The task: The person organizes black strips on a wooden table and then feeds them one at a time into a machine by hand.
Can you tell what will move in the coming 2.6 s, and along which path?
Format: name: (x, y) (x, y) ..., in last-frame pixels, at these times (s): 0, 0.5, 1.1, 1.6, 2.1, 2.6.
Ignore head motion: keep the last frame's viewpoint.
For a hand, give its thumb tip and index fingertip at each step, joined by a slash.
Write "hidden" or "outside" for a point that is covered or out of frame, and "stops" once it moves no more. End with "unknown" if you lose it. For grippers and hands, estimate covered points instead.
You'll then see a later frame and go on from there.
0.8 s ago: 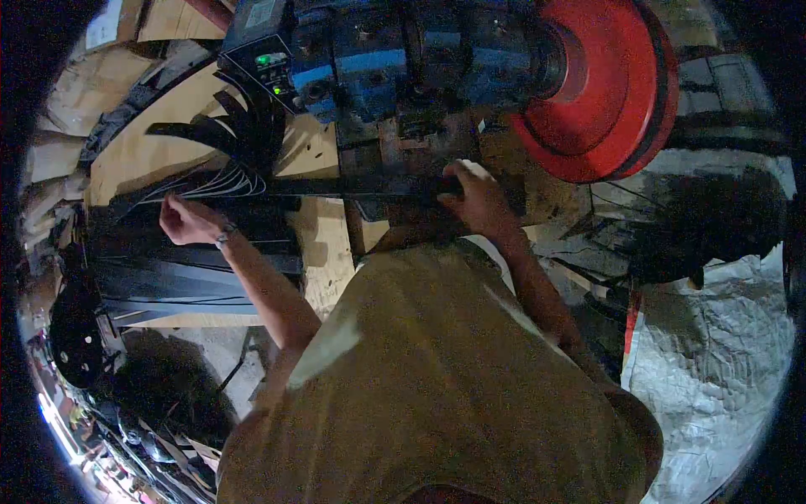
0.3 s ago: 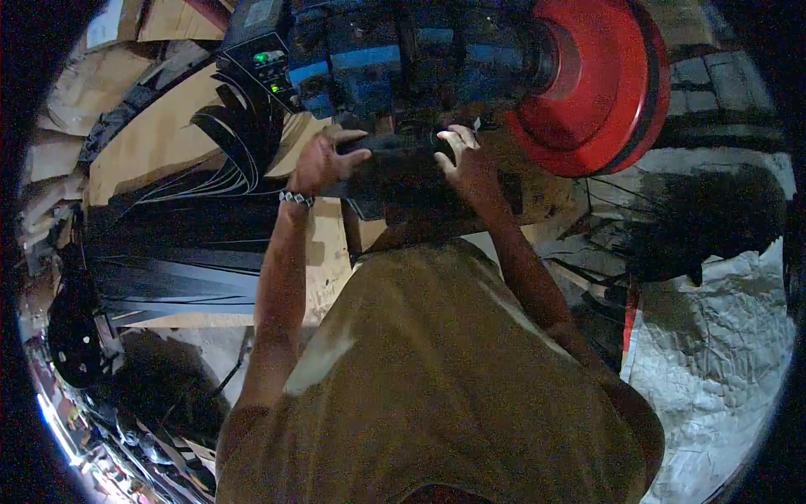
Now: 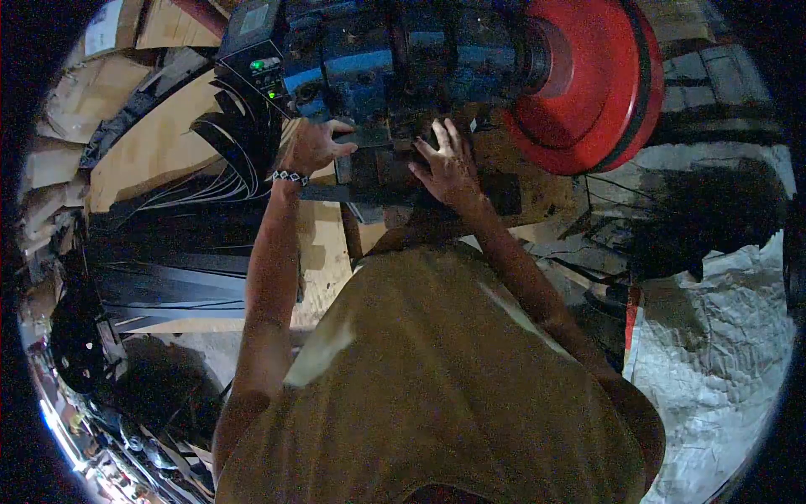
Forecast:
long black strip: (354, 136) (354, 138) (355, 138) (310, 148) (224, 179) hidden
long black strip: (356, 194) (356, 194) (356, 194) (356, 194) (349, 188) (371, 164)
left hand: (357, 147)/(346, 129) (367, 148)/(353, 129) (365, 148)/(353, 131) (319, 159)/(314, 139) (205, 180)/(211, 161) (380, 176)/(375, 152)
right hand: (412, 164)/(419, 136) (470, 153)/(463, 152) (455, 163)/(465, 197) (440, 209)/(444, 188) (437, 196)/(440, 173) (439, 167)/(439, 143)

